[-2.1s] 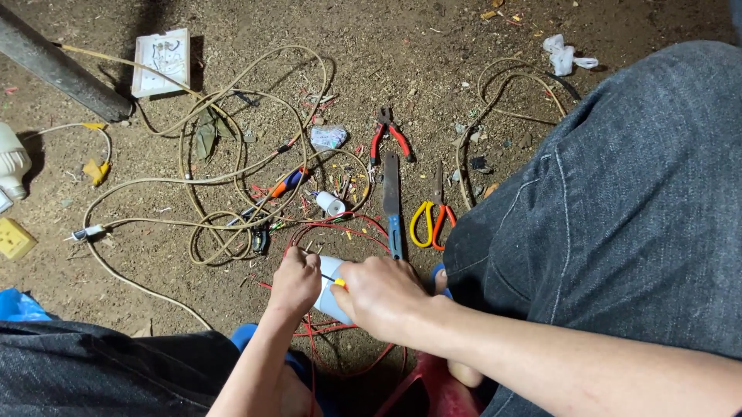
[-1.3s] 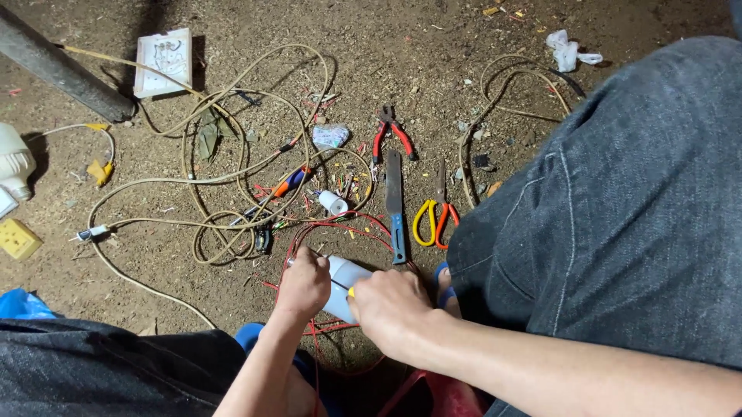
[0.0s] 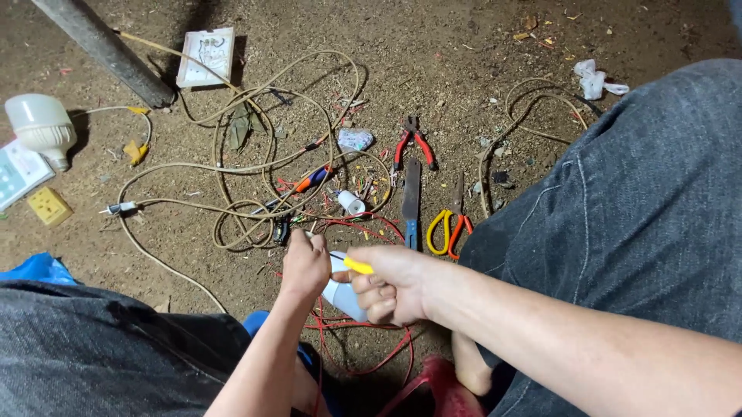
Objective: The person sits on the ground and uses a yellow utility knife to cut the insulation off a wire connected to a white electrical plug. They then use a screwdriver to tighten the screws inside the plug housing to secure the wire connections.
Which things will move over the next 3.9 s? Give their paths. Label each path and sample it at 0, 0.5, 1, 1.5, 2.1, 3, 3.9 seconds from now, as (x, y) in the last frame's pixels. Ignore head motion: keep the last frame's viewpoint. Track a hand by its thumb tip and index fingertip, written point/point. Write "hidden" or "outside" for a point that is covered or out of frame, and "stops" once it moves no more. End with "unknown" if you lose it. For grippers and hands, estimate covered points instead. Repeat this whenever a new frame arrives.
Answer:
white electrical plug: (312, 237) (316, 238) (327, 236) (331, 228) (313, 238) (304, 245) (310, 240)
small yellow screwdriver: (357, 265) (353, 268) (368, 271) (367, 256) (359, 267) (336, 273) (357, 269)
left hand: (317, 239)/(315, 242) (316, 238)/(318, 243) (330, 240)/(329, 246) (335, 232)/(337, 233) (319, 239)/(321, 243) (309, 248)/(309, 252) (315, 243)/(318, 246)
right hand: (353, 249)/(340, 278) (350, 279)/(364, 281) (368, 279)/(383, 296) (365, 235)/(361, 274) (350, 275)/(362, 266) (343, 275)/(348, 305) (343, 270)/(348, 279)

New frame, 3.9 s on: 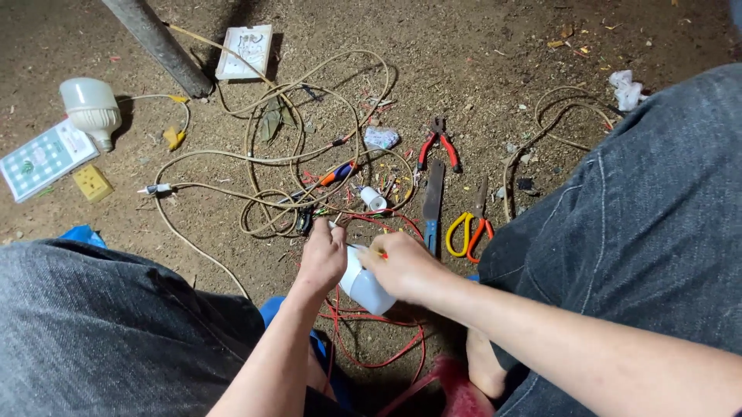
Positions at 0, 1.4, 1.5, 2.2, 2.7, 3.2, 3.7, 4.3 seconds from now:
white electrical plug: (333, 226) (313, 210) (314, 210) (326, 215) (325, 215) (321, 213) (316, 212) (331, 191)
small yellow screwdriver: (378, 254) (360, 205) (368, 224) (356, 244) (357, 239) (360, 261) (384, 248) (374, 210)
left hand: (338, 229)/(340, 232) (295, 203)/(318, 192) (296, 202)/(316, 191) (303, 204)/(330, 192) (305, 204)/(333, 189) (340, 234)/(342, 250) (290, 209)/(323, 197) (302, 187)/(330, 172)
right hand: (365, 253)/(369, 264) (365, 204)/(362, 230) (367, 202)/(360, 233) (345, 228)/(347, 245) (346, 225)/(347, 237) (370, 270)/(383, 280) (359, 214)/(362, 232) (360, 209)/(360, 217)

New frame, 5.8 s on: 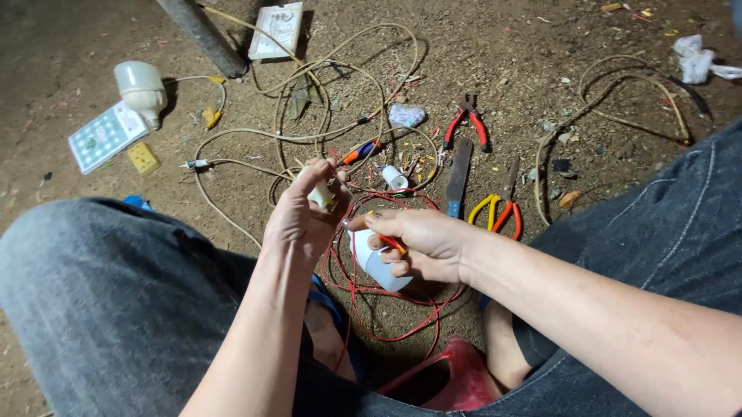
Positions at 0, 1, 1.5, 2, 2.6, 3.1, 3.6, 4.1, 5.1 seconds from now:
white electrical plug: (321, 193) (333, 206) (336, 231) (357, 204) hidden hidden hidden hidden (336, 176)
small yellow screwdriver: (384, 235) (401, 210) (468, 201) (543, 183) (505, 182) stops
orange and blue screwdriver: (356, 154) (356, 154) (356, 154) (356, 154) (356, 154) (343, 144) (343, 125) (321, 110) (402, 170)
left hand: (327, 163)/(317, 158) (335, 180)/(341, 179) (335, 214)/(327, 217) (366, 211)/(360, 202) (326, 140)/(322, 142) (327, 161)/(323, 145) (335, 142)/(321, 130) (328, 137)/(328, 118) (358, 175)/(347, 162)
right hand: (366, 215)/(355, 222) (393, 223)/(398, 204) (441, 198)/(444, 196) (543, 163)/(542, 187) (414, 222)/(408, 229) (414, 224)/(415, 229) (420, 229)/(419, 234) (405, 219)/(405, 222) (402, 160)/(404, 174)

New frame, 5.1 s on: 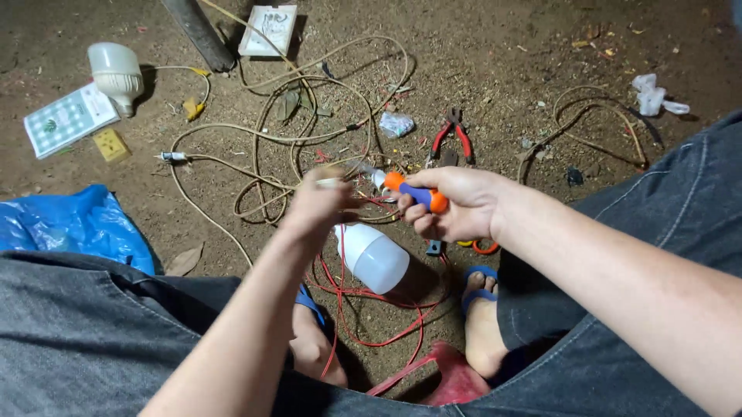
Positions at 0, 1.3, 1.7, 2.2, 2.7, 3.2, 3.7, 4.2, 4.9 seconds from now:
white electrical plug: (330, 184) (305, 210) (309, 209) (310, 208) (310, 208) (310, 208) (313, 220) (315, 217) (304, 233)
orange and blue screwdriver: (403, 188) (372, 239) (373, 235) (374, 229) (374, 229) (373, 228) (380, 253) (395, 255) (386, 254)
left hand: (354, 187)/(343, 172) (271, 178)/(308, 180) (277, 181)/(314, 178) (280, 183)/(315, 179) (282, 183)/(314, 178) (286, 180)/(319, 179) (312, 195)/(325, 218) (328, 219)/(317, 217) (314, 234)/(311, 238)
right hand: (404, 177)/(404, 192) (359, 224)/(386, 239) (361, 218)/(388, 231) (370, 215)/(397, 226) (368, 216)/(396, 228) (370, 217)/(395, 227) (386, 258)/(394, 268) (397, 233)/(388, 274) (387, 257)/(397, 258)

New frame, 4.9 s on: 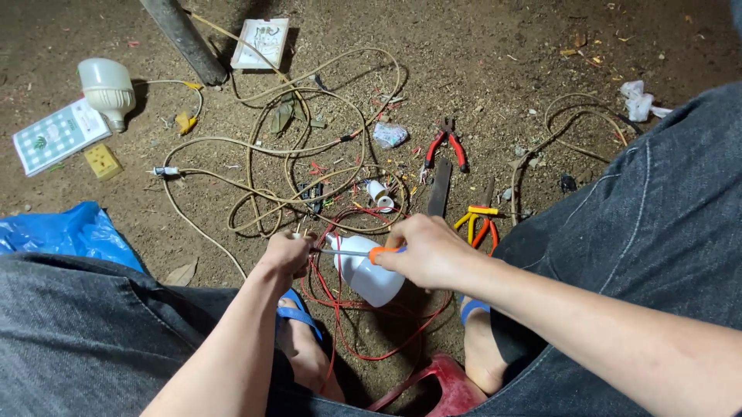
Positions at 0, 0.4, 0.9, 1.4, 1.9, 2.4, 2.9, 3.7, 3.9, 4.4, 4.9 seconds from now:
white electrical plug: (299, 239) (294, 230) (298, 235) (301, 240) (304, 239) (307, 239) hidden hidden hidden hidden (287, 220)
orange and blue screwdriver: (381, 255) (381, 259) (376, 244) (390, 270) (388, 269) (392, 274) (384, 261) (382, 270) (389, 259) (388, 265) (364, 239)
left hand: (310, 238)/(307, 243) (307, 230)/(308, 235) (300, 244)/(304, 251) (312, 239)/(315, 249) (316, 250)/(322, 263) (318, 236)/(316, 242) (309, 241)/(321, 254) (312, 253)/(314, 266) (306, 231)/(311, 242) (308, 242)/(312, 252) (286, 189)/(306, 197)
right hand: (381, 259)/(392, 259) (373, 253)/(367, 278) (383, 251)/(376, 242) (378, 266)/(378, 284) (396, 279)/(399, 263) (383, 267)/(378, 294) (387, 272)/(391, 264) (385, 281)/(394, 273) (384, 275)/(389, 263) (383, 266)/(391, 274) (369, 242)/(373, 253)

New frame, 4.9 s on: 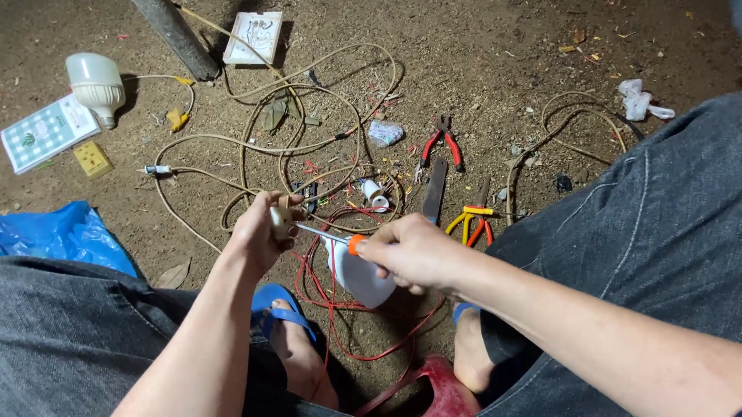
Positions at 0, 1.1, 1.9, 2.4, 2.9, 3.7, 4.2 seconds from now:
white electrical plug: (281, 221) (283, 220) (289, 227) (298, 221) (299, 219) (304, 246) (304, 237)
orange and blue screwdriver: (358, 244) (360, 241) (363, 241) (364, 239) (364, 238) (348, 274) (362, 263)
left hand: (280, 190)/(301, 198) (260, 198)/(291, 191) (267, 213)/(293, 203) (272, 207)/(301, 204) (275, 207)/(300, 203) (286, 236)/(303, 229) (292, 229)/(304, 222)
right hand: (363, 248)/(367, 258) (364, 230)/(341, 253) (368, 232)/(353, 246) (369, 228)/(363, 239) (367, 230)/(365, 239) (364, 285)/(364, 260) (364, 254)/(347, 281)

